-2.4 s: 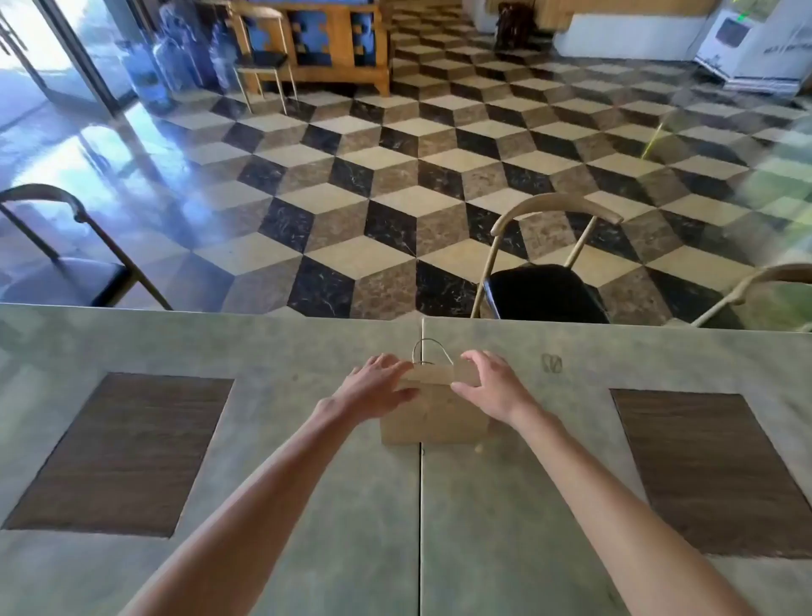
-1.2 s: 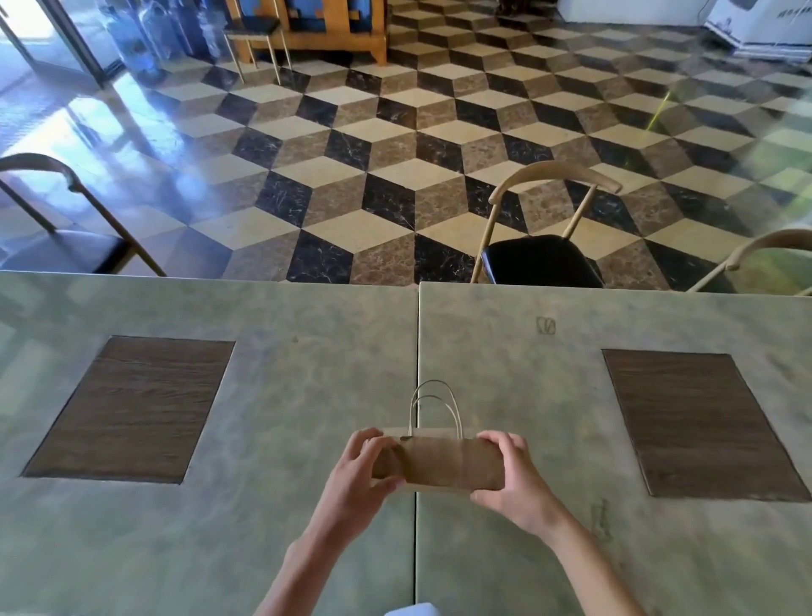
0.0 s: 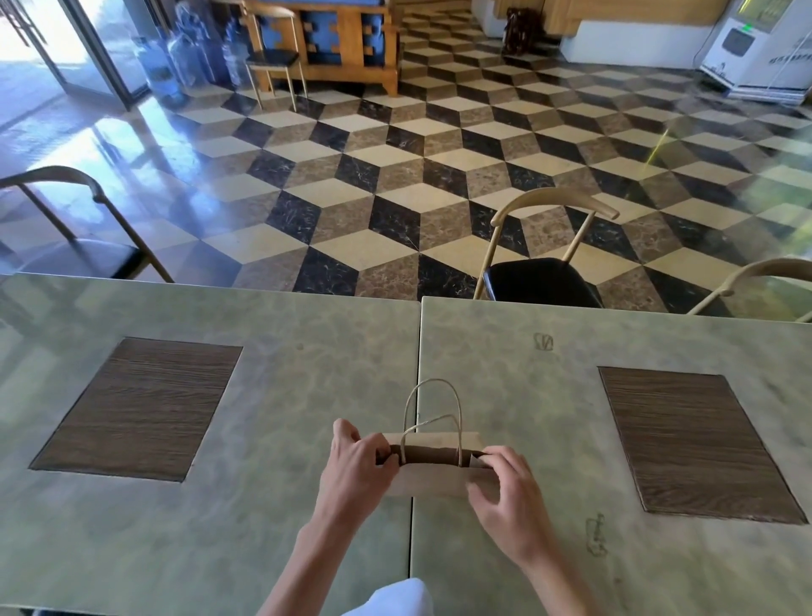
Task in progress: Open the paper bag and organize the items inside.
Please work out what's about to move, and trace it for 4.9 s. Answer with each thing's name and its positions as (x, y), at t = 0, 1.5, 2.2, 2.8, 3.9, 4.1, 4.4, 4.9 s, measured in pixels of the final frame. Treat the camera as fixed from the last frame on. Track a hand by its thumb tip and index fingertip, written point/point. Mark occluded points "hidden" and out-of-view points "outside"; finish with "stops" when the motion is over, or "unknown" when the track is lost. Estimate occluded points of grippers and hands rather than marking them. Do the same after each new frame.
brown paper bag with handles: (434, 465) (438, 453) (419, 435) (434, 442) (419, 430) (423, 437) (427, 423) (421, 429)
left hand: (396, 456)/(387, 457) (340, 443)/(339, 459) (352, 464)/(357, 462) (345, 461)/(358, 443) (369, 465)/(358, 413) (363, 469)/(360, 402) (388, 456)/(357, 388) (394, 467)/(358, 387)
right hand: (470, 485)/(473, 469) (526, 458)/(538, 473) (480, 452)/(472, 464) (481, 445)/(468, 432) (475, 450)/(472, 413) (488, 447)/(495, 414) (482, 459)/(483, 390) (425, 431)/(444, 432)

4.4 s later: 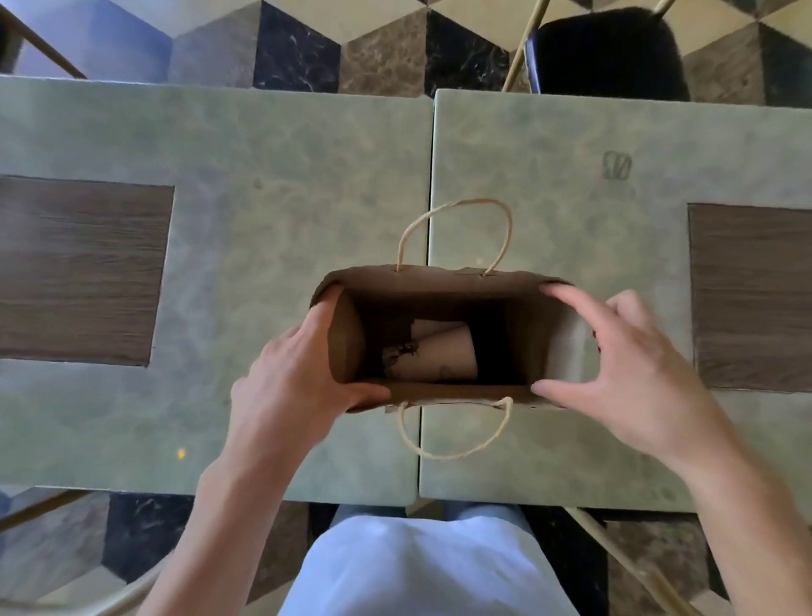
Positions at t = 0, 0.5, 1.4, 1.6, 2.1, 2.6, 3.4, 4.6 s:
paper cup with black lid: (438, 357) (438, 357) (432, 358) (440, 357) (455, 351) (439, 349) stops
left hand: (390, 386)/(335, 280) (400, 401)/(336, 279) (401, 385)/(330, 284) (403, 380)/(330, 285) (409, 376)/(344, 295) (407, 376)/(339, 288) (412, 368)/(348, 279) (406, 384)/(357, 276)
right hand: (534, 392)/(547, 285) (450, 377)/(484, 380) (440, 384)/(435, 345) (437, 377)/(439, 338) (416, 337)/(436, 333) (418, 322)/(423, 339) (449, 297)/(449, 336) (554, 378)/(563, 261)

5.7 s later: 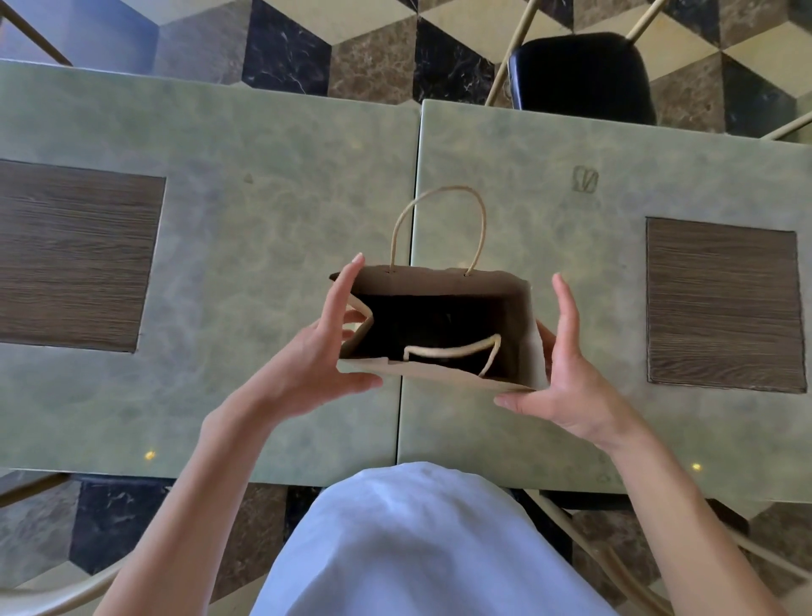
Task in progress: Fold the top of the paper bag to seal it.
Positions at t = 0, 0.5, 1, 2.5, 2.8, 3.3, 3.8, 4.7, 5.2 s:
brown paper bag with handles: (438, 330) (437, 330) (433, 346) (430, 351) (433, 351) (433, 351) (429, 353) (436, 362) (437, 354)
left hand: (383, 378)/(364, 255) (367, 353)/(320, 252) (373, 360)/(359, 292) (392, 353)/(411, 319) (388, 355)/(409, 316) (426, 373)/(411, 320) (413, 338)/(405, 328) (386, 331)/(387, 350) (385, 318)/(380, 346)
right hand: (500, 404)/(549, 280) (491, 379)/(509, 316) (476, 368)/(481, 343) (445, 356)/(435, 322) (463, 358)/(440, 322) (432, 377)/(433, 330) (437, 339)/(448, 337) (473, 354)/(497, 385) (489, 341)/(491, 369)

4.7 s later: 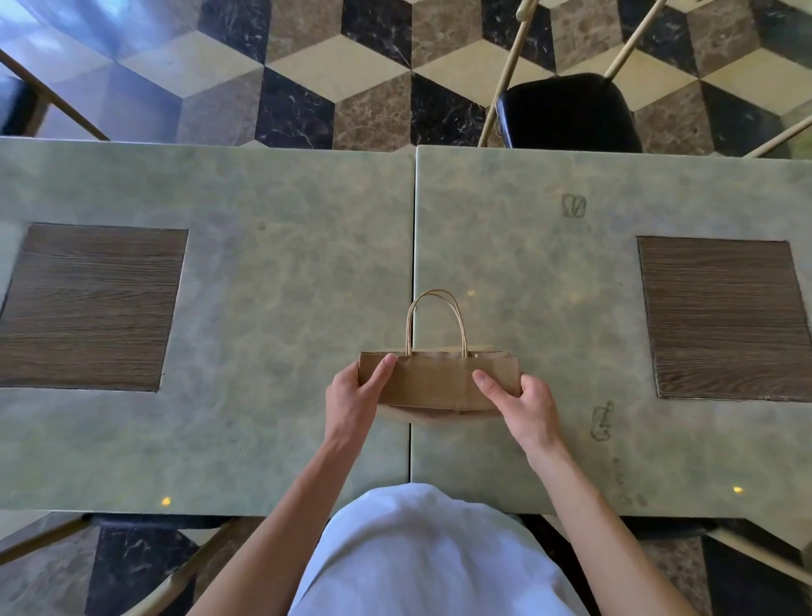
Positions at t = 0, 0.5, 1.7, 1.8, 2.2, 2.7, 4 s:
brown paper bag with handles: (439, 384) (439, 376) (442, 365) (439, 362) (443, 358) stops
left hand: (390, 357)/(392, 375) (388, 344)/(385, 371) (445, 392)/(437, 327) (447, 392)/(426, 322) (431, 373)/(424, 326) (414, 362)/(423, 331) (397, 337)/(407, 354)
right hand: (475, 375)/(499, 403) (489, 361)/(493, 388) (436, 402)/(447, 343) (444, 397)/(446, 339) (447, 372)/(447, 337) (458, 371)/(449, 339) (497, 339)/(505, 368)

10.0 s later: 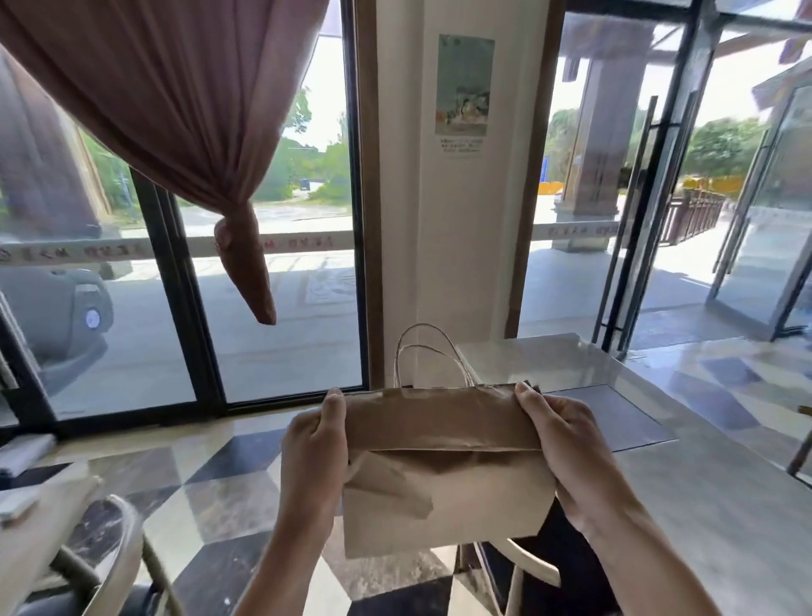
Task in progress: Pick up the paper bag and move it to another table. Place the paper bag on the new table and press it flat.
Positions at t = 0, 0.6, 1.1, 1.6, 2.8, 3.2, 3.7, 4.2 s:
brown paper bag with handles: (447, 467) (439, 318) (446, 292) (514, 306) (579, 391) (580, 405) (584, 409) (585, 412)
left hand: (335, 383)/(368, 413) (389, 276)/(405, 296) (419, 255)/(419, 276) (501, 277)/(486, 283) (570, 370)/(557, 375) (571, 383)/(559, 390) (576, 395)/(583, 388) (567, 414)/(598, 408)
right hand: (518, 383)/(499, 429) (482, 281)/(489, 316) (488, 271)/(495, 297) (558, 294)/(555, 325) (613, 412)/(601, 407) (612, 429)/(602, 424) (606, 423)/(621, 420) (589, 414)/(605, 416)

